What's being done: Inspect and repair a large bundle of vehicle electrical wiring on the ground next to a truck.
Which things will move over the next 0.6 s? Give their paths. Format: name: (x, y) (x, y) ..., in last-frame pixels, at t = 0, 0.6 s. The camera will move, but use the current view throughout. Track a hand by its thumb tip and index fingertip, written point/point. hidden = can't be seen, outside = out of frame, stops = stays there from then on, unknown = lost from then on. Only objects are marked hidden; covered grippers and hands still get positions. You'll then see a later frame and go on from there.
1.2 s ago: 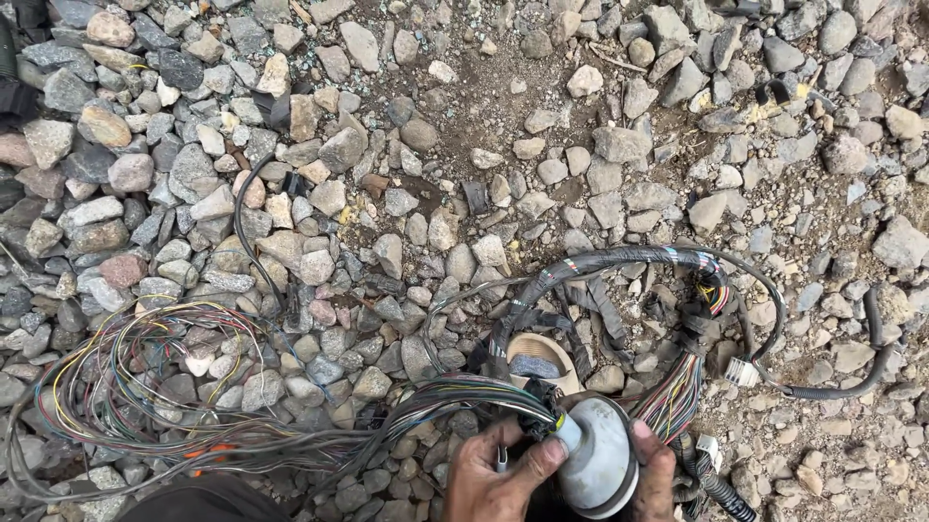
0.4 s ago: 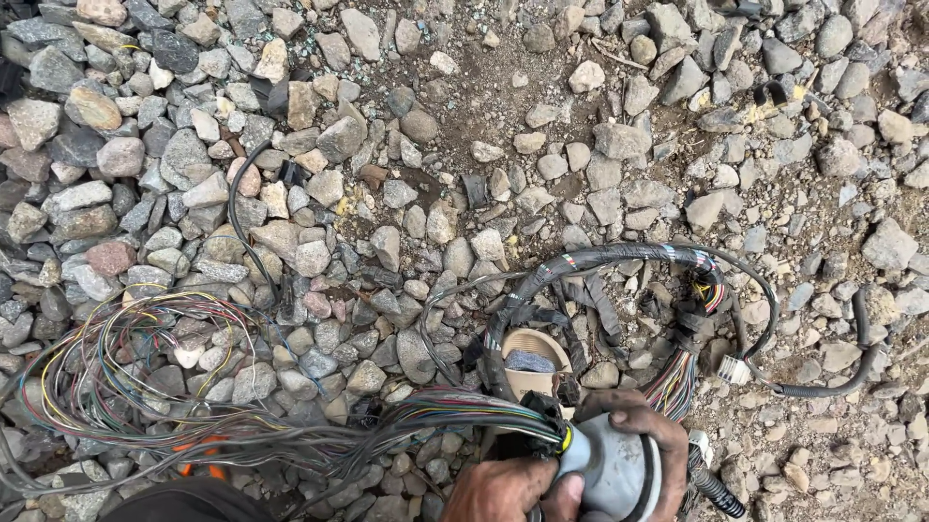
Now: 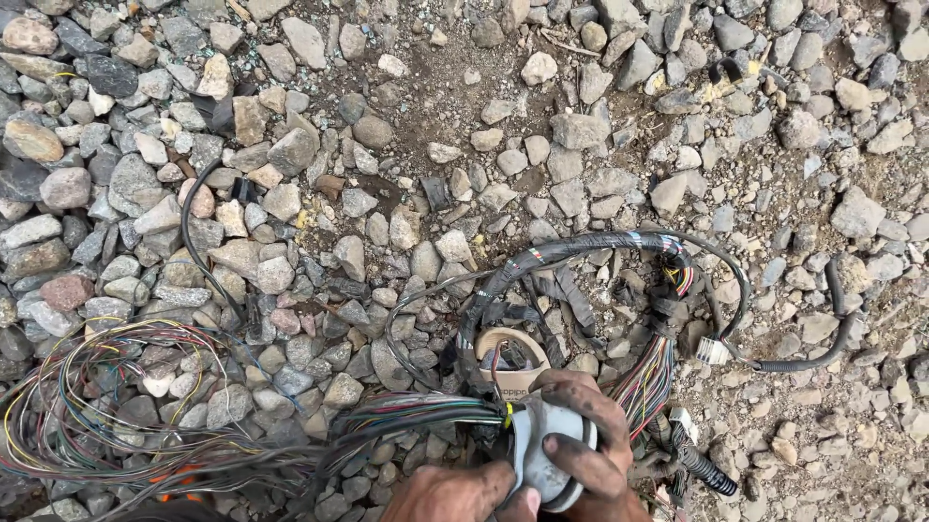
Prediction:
left hand: (529, 501)/(506, 494) (547, 497)/(527, 474)
right hand: (511, 462)/(555, 439) (531, 471)/(573, 450)

